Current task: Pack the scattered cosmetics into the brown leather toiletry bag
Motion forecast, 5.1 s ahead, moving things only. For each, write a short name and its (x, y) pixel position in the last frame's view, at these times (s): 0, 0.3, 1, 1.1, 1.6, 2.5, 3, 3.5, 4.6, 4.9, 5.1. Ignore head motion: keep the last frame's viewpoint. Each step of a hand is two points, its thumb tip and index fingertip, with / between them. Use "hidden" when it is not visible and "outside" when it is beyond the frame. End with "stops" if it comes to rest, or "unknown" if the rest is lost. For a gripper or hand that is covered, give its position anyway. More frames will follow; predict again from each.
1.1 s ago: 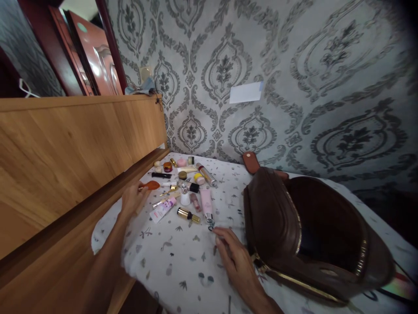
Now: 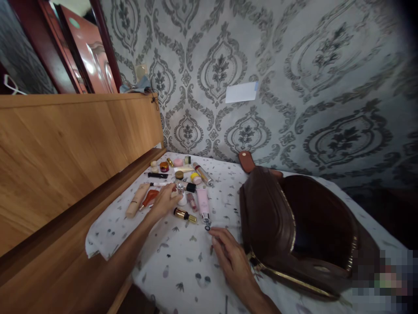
white bottle with silver cap: (182, 195) (182, 196) (209, 213) (215, 218) (220, 221) (213, 219) (213, 222) stops
left hand: (180, 195)/(178, 191) (183, 192)/(181, 191) (209, 209)/(210, 202) (215, 214)/(217, 206) (221, 227)/(224, 220) (217, 225)/(214, 216) (209, 210)/(214, 214) (210, 212)/(212, 216) (209, 212)/(211, 214) (211, 215)/(210, 214) (211, 215)/(209, 213)
right hand: (215, 239)/(207, 234) (215, 239)/(207, 235) (216, 236)/(214, 220) (216, 235)/(213, 220) (213, 238)/(218, 228) (212, 241)/(218, 222) (212, 238)/(214, 228) (208, 241)/(210, 227) (210, 240)/(211, 227) (210, 241)/(214, 226) (213, 238)/(212, 223)

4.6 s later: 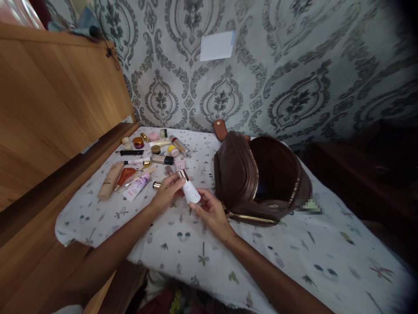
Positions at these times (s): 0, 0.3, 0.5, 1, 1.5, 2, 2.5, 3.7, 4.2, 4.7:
white bottle with silver cap: (189, 189) (191, 190) (191, 189) (192, 190) (192, 190) (192, 192) (189, 205) (360, 162) (289, 180) (266, 191)
left hand: (186, 178)/(189, 181) (189, 182)/(188, 181) (188, 181)/(187, 180) (190, 182)/(187, 180) (189, 183)/(187, 177) (190, 183)/(188, 179) (194, 196)/(192, 190) (272, 233)/(276, 199) (264, 239)/(277, 216) (257, 237)/(277, 217)
right hand: (189, 203)/(190, 192) (189, 204)/(193, 191) (191, 201)/(190, 188) (189, 203)/(192, 192) (190, 202)/(192, 190) (189, 205)/(193, 191) (197, 196)/(194, 192) (417, 138)/(407, 134) (294, 171)/(286, 164) (272, 194)/(271, 192)

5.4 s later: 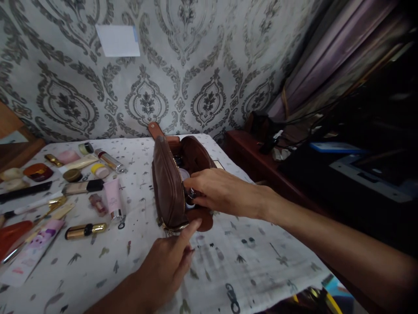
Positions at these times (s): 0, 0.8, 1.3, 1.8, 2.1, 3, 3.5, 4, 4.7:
white bottle with silver cap: (189, 197) (193, 197) (189, 192) (187, 191) (186, 190) stops
left hand: (188, 251)/(200, 222) (188, 248)/(200, 222) (188, 250)/(199, 222) (188, 250)/(198, 222) (188, 251)/(194, 219) (189, 251)/(194, 219) (189, 248)/(196, 215) (181, 248)/(185, 212) (60, 220)/(72, 209)
right hand: (197, 198)/(193, 198) (199, 198)/(195, 195) (189, 196)/(189, 191) (189, 194)/(186, 189) (189, 193)/(185, 189) (189, 194)/(184, 188) (199, 189)/(198, 190) (206, 212)/(203, 211) (121, 272)/(122, 279)

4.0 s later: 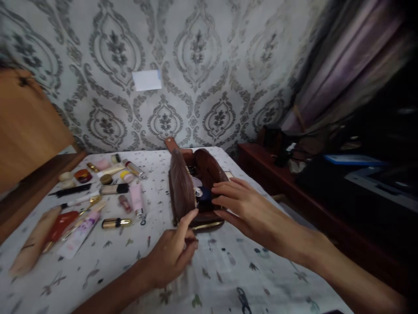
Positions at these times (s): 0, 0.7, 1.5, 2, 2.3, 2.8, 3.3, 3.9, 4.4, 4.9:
orange bottle with gold cap: (61, 226) (61, 226) (66, 214) (141, 212) (147, 216) (150, 217) (148, 211) (146, 212) (145, 213) (142, 217)
left hand: (193, 241)/(197, 210) (101, 210)/(109, 203) (57, 223)/(55, 211) (137, 214)/(138, 205) (143, 218)/(148, 206) (140, 221)/(146, 208) (142, 222)/(144, 208) (139, 215)/(144, 205) (139, 216)/(141, 210) (137, 215)/(140, 210)
right hand: (214, 208)/(212, 209) (146, 251)/(146, 259) (134, 241)/(138, 249) (141, 230)/(140, 216) (144, 222)/(143, 214) (149, 215)/(150, 212) (153, 210)/(148, 216) (151, 215)/(147, 210) (143, 225)/(144, 216) (141, 226)/(142, 220)

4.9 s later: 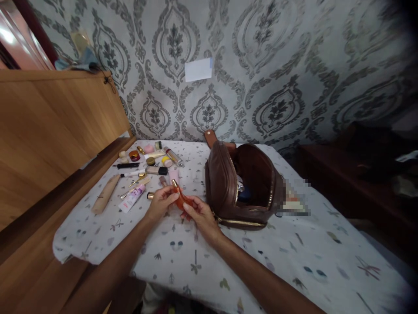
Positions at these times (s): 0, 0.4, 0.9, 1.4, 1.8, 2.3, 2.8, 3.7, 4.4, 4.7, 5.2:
orange bottle with gold cap: (180, 198) (181, 198) (182, 199) (181, 198) (180, 199) (181, 201) (181, 202) (180, 204) (194, 203) (214, 192) (267, 173)
left hand: (180, 194)/(181, 191) (179, 193)/(180, 191) (179, 192)/(180, 188) (178, 191)/(181, 188) (177, 191)/(181, 186) (178, 192)/(181, 187) (178, 192)/(181, 187) (178, 196)/(179, 191) (195, 195)/(194, 192) (223, 189)/(220, 186) (263, 181)/(263, 176)
right hand: (183, 203)/(181, 200) (182, 205)/(184, 199) (189, 200)/(183, 198) (189, 199)/(182, 198) (187, 202)/(185, 199) (183, 206)/(187, 197) (181, 207)/(184, 197) (187, 205)/(184, 197) (190, 211)/(188, 199) (209, 197)/(212, 190) (261, 174)/(261, 162)

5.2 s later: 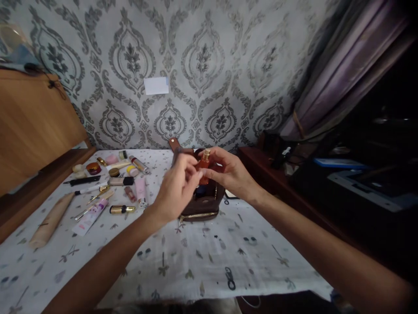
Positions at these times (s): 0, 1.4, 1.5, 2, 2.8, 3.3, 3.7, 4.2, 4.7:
orange bottle with gold cap: (204, 168) (200, 184) (200, 186) (198, 189) (200, 192) (198, 189) (199, 189) (198, 187) hidden
left hand: (201, 174)/(201, 171) (196, 222)/(208, 213) (196, 222)/(208, 213) (195, 222)/(208, 212) (196, 221)/(207, 212) (194, 222)/(207, 209) (194, 221)/(207, 209) (192, 218)/(205, 204) (178, 222)/(185, 222)
right hand: (198, 170)/(200, 161) (208, 187)/(208, 190) (209, 191)/(208, 194) (209, 197)/(201, 198) (207, 197)/(203, 200) (205, 194)/(204, 199) (208, 192)/(204, 197) (206, 192)/(205, 197) (203, 194)/(203, 202)

